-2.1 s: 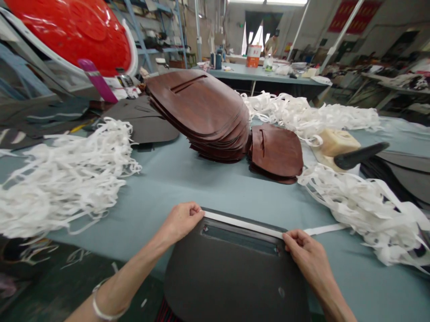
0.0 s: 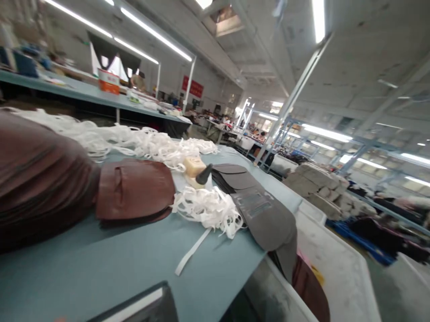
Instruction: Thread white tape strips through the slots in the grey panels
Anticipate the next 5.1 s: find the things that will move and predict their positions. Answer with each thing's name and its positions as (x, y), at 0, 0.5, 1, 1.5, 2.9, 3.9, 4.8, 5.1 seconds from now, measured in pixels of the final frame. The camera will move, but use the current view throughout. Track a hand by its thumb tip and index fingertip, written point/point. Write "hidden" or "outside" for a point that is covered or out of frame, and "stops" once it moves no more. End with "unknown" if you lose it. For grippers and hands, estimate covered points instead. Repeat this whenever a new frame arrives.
grey slotted panel: (138, 313) outside outside outside outside stops
white tape strip: (131, 309) (107, 321) outside outside outside stops

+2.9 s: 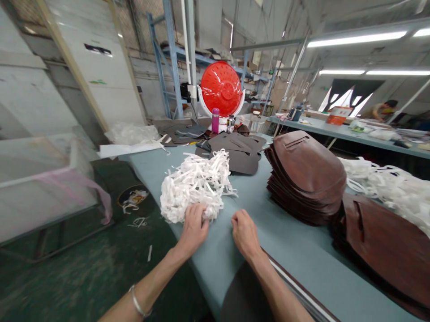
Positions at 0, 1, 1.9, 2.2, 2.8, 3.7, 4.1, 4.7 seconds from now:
white tape strip: hidden (233, 218) (310, 227) (301, 288) outside outside outside outside
left hand: (205, 218)/(210, 212) (203, 216)/(209, 212) (203, 213)/(199, 200) (291, 294)/(295, 293) (270, 282)/(269, 288) (266, 278)/(265, 279) (260, 299)/(280, 292) (262, 305)/(290, 303)
right hand: (239, 220)/(235, 223) (244, 223)/(243, 227) (314, 237)/(310, 241) (301, 295)/(306, 318) outside outside outside outside

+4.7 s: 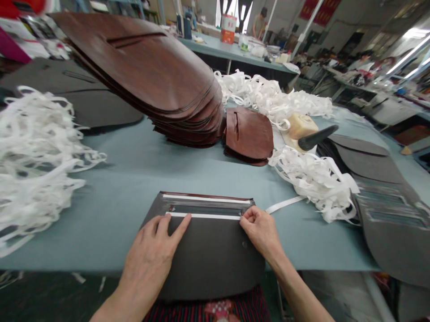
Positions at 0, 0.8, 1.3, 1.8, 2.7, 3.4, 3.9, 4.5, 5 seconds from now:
grey slotted panel: (204, 246) (203, 246) (183, 240) (179, 242) (174, 253) (173, 253) (176, 248) (182, 250) (177, 248)
white tape strip: (205, 216) (188, 222) (174, 211) (195, 223) (171, 210) (182, 216) (180, 210) (196, 219) (198, 220)
left hand: (164, 236)/(189, 215) (161, 216)/(152, 196) (152, 203)/(149, 191) (152, 210)/(163, 193) (157, 212)/(170, 201) (159, 211)/(172, 202) (162, 212)/(173, 201) (158, 206)/(171, 198) (197, 231)/(202, 214)
right hand: (246, 219)/(246, 222) (202, 217)/(201, 217) (201, 214)/(208, 218) (171, 200)/(162, 198) (193, 218)/(185, 213) (211, 220)/(204, 216) (197, 221)/(192, 216) (235, 236)/(224, 226) (233, 239)/(222, 233)

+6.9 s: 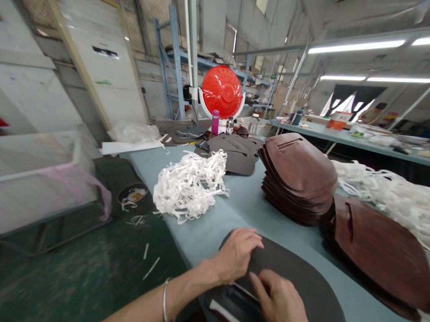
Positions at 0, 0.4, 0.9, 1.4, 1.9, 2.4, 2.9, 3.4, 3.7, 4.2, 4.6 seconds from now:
grey slotted panel: (275, 282) (271, 280) (271, 280) (290, 308) (279, 283) (280, 278) stops
white tape strip: hidden hidden (268, 222) (291, 258) (309, 276) (276, 309) (274, 319) (275, 321) (270, 305) (262, 296) (263, 295)
left hand: (248, 249)/(263, 247) (204, 206)/(205, 193) (193, 206)/(193, 197) (240, 227)/(244, 229) (247, 257)/(252, 249) (252, 286)/(251, 295) (248, 301)/(252, 289) (245, 301)/(246, 304) (236, 267)/(234, 274) (226, 255)/(225, 259) (225, 254)/(225, 258)
right hand: (252, 261)/(251, 272) (220, 195)/(217, 193) (288, 234)/(286, 239) (323, 282)/(318, 293) (327, 314)/(318, 315) outside outside outside outside outside outside

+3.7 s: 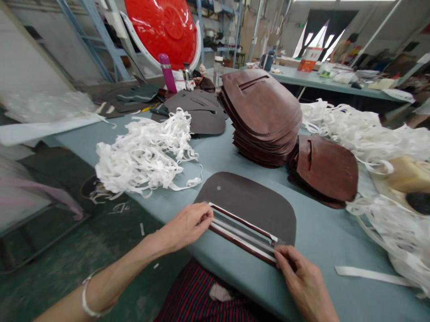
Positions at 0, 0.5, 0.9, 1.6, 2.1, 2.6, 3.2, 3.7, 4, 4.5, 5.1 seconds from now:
grey slotted panel: (247, 215) (247, 215) (247, 215) (247, 215) (247, 215) (246, 206) (243, 208) (242, 214) (241, 211) (247, 212) (250, 206)
white tape strip: (243, 234) (238, 230) (238, 229) (241, 229) (239, 227) (238, 217) (231, 215) (251, 232) (231, 216) (241, 224) (245, 225)
left hand: (210, 218)/(210, 223) (202, 211)/(202, 214) (202, 210)/(202, 213) (199, 225)/(218, 216) (211, 230)/(224, 217) (221, 216)/(228, 209) (212, 209)/(214, 207) (213, 209)/(219, 202) (214, 210)/(220, 204) (216, 211)/(220, 204) (244, 229)/(255, 219)
right hand: (276, 252)/(274, 258) (271, 250)/(272, 258) (272, 249)/(273, 259) (278, 250)/(277, 258) (276, 250)/(276, 255) (257, 230)/(252, 233) (254, 222)/(254, 226) (224, 208)/(216, 207) (254, 238)/(244, 228) (274, 257)/(266, 251) (267, 237)/(255, 223)

